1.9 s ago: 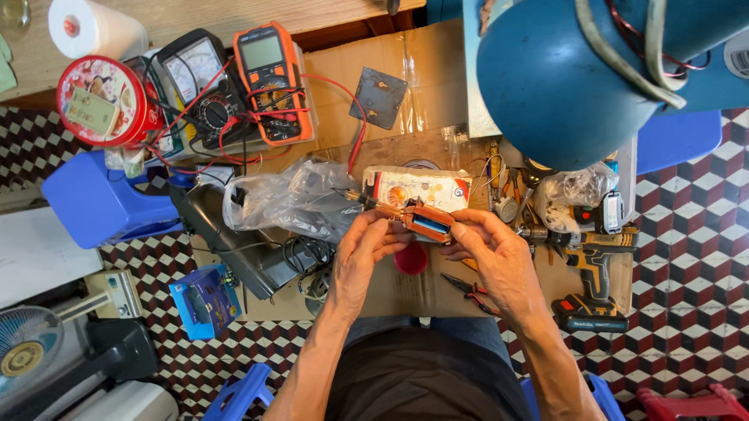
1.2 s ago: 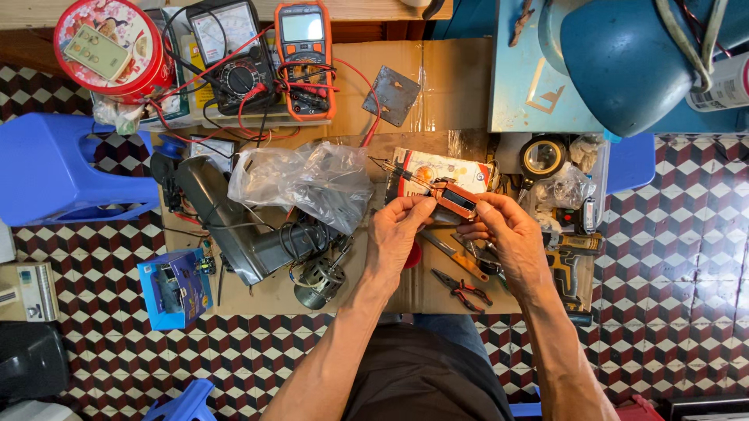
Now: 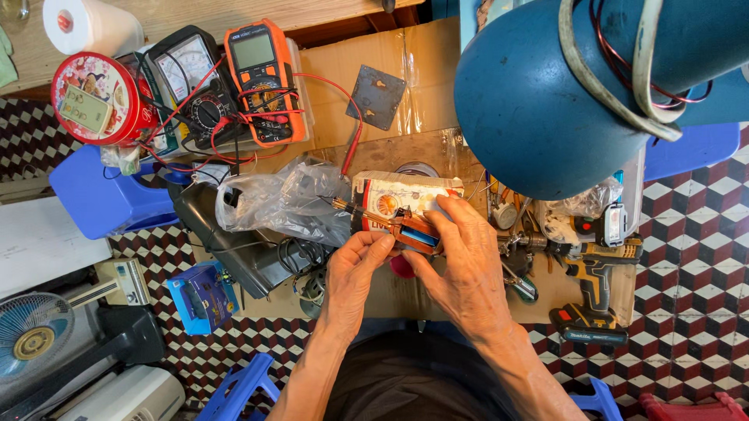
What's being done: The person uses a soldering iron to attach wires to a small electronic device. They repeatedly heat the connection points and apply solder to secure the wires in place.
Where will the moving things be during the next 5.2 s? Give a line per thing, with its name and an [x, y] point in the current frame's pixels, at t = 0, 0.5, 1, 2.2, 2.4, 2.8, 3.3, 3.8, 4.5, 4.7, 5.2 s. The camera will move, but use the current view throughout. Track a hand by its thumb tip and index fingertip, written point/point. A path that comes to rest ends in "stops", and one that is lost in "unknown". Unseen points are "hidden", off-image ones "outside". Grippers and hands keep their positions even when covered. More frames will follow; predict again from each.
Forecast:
copper-coil soldering gun transformer with metal tip: [413, 232] [401, 234] [399, 253] [419, 311] [425, 306] [429, 298] [422, 308] [420, 325] [491, 343] [479, 351] [438, 316]
small flat blue shim: [418, 236] [406, 236] hidden hidden [409, 309] [413, 298] hidden hidden hidden hidden hidden
thin metal transformer lamination: hidden hidden hidden hidden hidden hidden [408, 286] [402, 321] [456, 210] [474, 174] [474, 174]
left hand: [385, 241]/[394, 238] [365, 238]/[386, 237] [351, 268]/[366, 238] [414, 324]/[413, 266] [419, 348]/[409, 256] [417, 331]/[417, 257] [407, 328]/[414, 276] [382, 339]/[393, 293] [493, 197]/[496, 146] [466, 246]/[467, 190] [438, 374]/[441, 281]
right hand: [411, 256]/[432, 208] [396, 257]/[410, 212] [397, 271]/[402, 250] [445, 316]/[425, 297] [447, 307]/[426, 288] [449, 299]/[427, 281] [446, 308]/[423, 287] [443, 313]/[422, 288] [517, 350]/[489, 322] [502, 350]/[474, 318] [450, 310]/[442, 311]

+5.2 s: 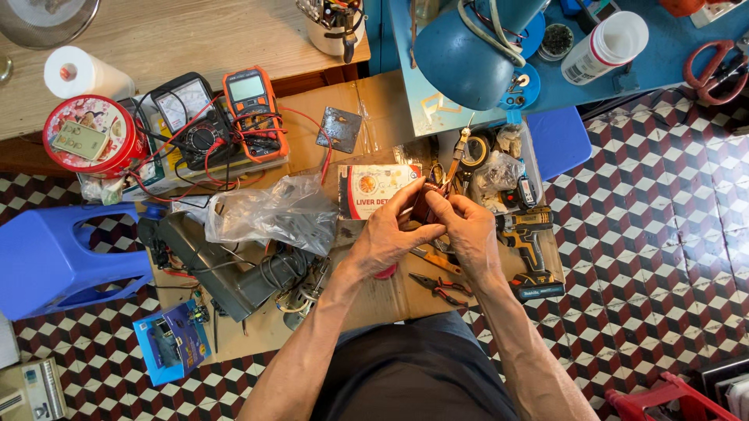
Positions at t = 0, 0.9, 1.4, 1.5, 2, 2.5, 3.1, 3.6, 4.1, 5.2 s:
copper-coil soldering gun transformer with metal tip: [429, 202] [399, 188] [394, 185] [396, 181] [439, 172] [442, 173] [392, 181] [393, 177] [396, 182] [395, 184]
small flat blue shim: hidden [395, 191] [390, 185] [391, 182] [385, 184] [383, 184] hidden hidden hidden [366, 187]
left hand: [438, 231]/[427, 179] [405, 208]/[399, 169] [395, 210]/[387, 155] [394, 208]/[374, 149] [383, 195]/[374, 176] [398, 224]/[397, 198] [398, 202]/[377, 154] [394, 192]/[391, 163] [398, 198]/[394, 168] [403, 198]/[371, 156]
right hand: [437, 193]/[430, 211] [444, 152]/[435, 161] [442, 151]/[432, 159] [447, 150]/[437, 157] [500, 155]/[492, 160] [502, 158]/[494, 163] [442, 156]/[432, 164] [438, 156]/[428, 162] [425, 166]/[421, 173] [437, 166]/[431, 167]

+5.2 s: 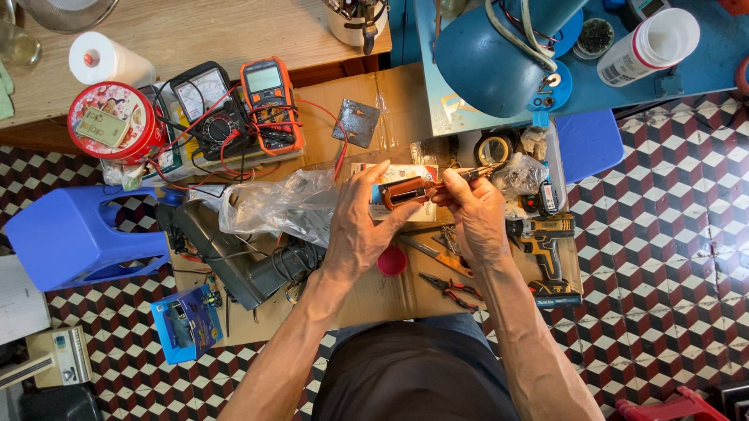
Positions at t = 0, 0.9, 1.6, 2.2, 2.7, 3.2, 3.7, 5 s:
copper-coil soldering gun transformer with metal tip: [406, 192] [449, 188] [451, 184] [447, 181] [445, 182] [414, 183] [405, 183] [402, 183]
left hand: [413, 209]/[382, 163] [447, 180]/[450, 173] [449, 176]/[449, 170] [459, 176]/[448, 165] [456, 174]/[445, 165] [370, 183]/[371, 169] [401, 204]/[379, 163] [396, 203]/[376, 161]
right hand: [453, 174]/[447, 174] [474, 148]/[469, 161] [475, 146]/[471, 160] [475, 150]/[469, 158] [471, 151]/[464, 158] [455, 151]/[450, 157] [448, 158]/[442, 162] [446, 162]/[440, 168]

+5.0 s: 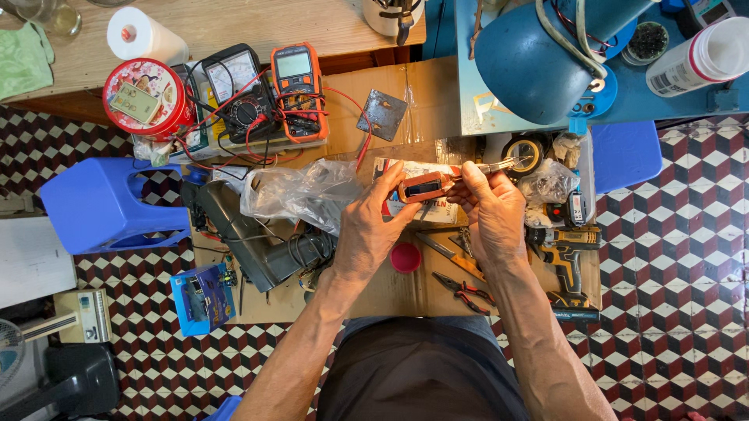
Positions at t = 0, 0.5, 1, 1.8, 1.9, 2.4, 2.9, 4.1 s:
left hand: [418, 207]/[400, 163] [422, 215]/[405, 170] [427, 204]/[419, 177] [427, 197]/[417, 178] stops
right hand: [473, 169]/[466, 174] [468, 177]/[462, 178] [469, 175]/[465, 181] [468, 176]/[461, 180] [468, 175]/[461, 179] [466, 175]/[461, 180] [464, 179]/[462, 177] [462, 180]/[459, 177]

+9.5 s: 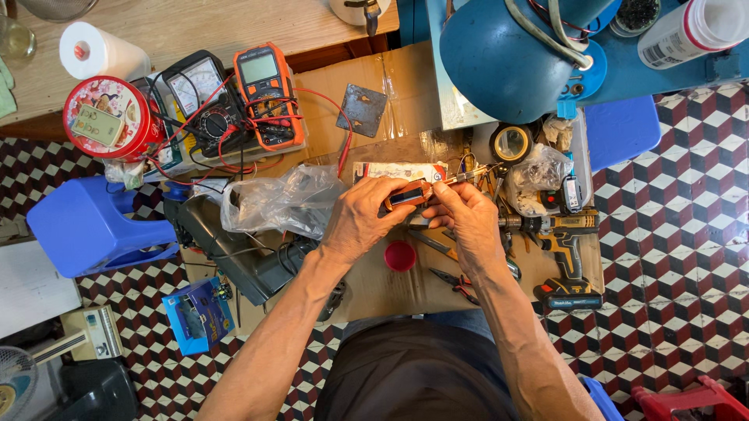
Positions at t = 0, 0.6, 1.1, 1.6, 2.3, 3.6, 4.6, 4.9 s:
copper-coil soldering gun transformer with metal tip: [408, 195] [409, 194] [406, 193] [407, 197] [425, 223] [428, 228] [422, 224] [411, 217]
left hand: [411, 211]/[407, 182] [408, 207]/[406, 182] [410, 206]/[403, 179] [409, 214]/[405, 184] [431, 236]/[437, 209] [438, 229]/[428, 213] [426, 226]/[432, 205] [390, 191]/[404, 170]
right hand: [441, 186]/[436, 192] [442, 183]/[438, 191] [444, 191]/[435, 190] [457, 191]/[447, 185] [461, 230]/[455, 211] [458, 234]/[445, 212] [452, 231]/[442, 203] [450, 226]/[438, 194]

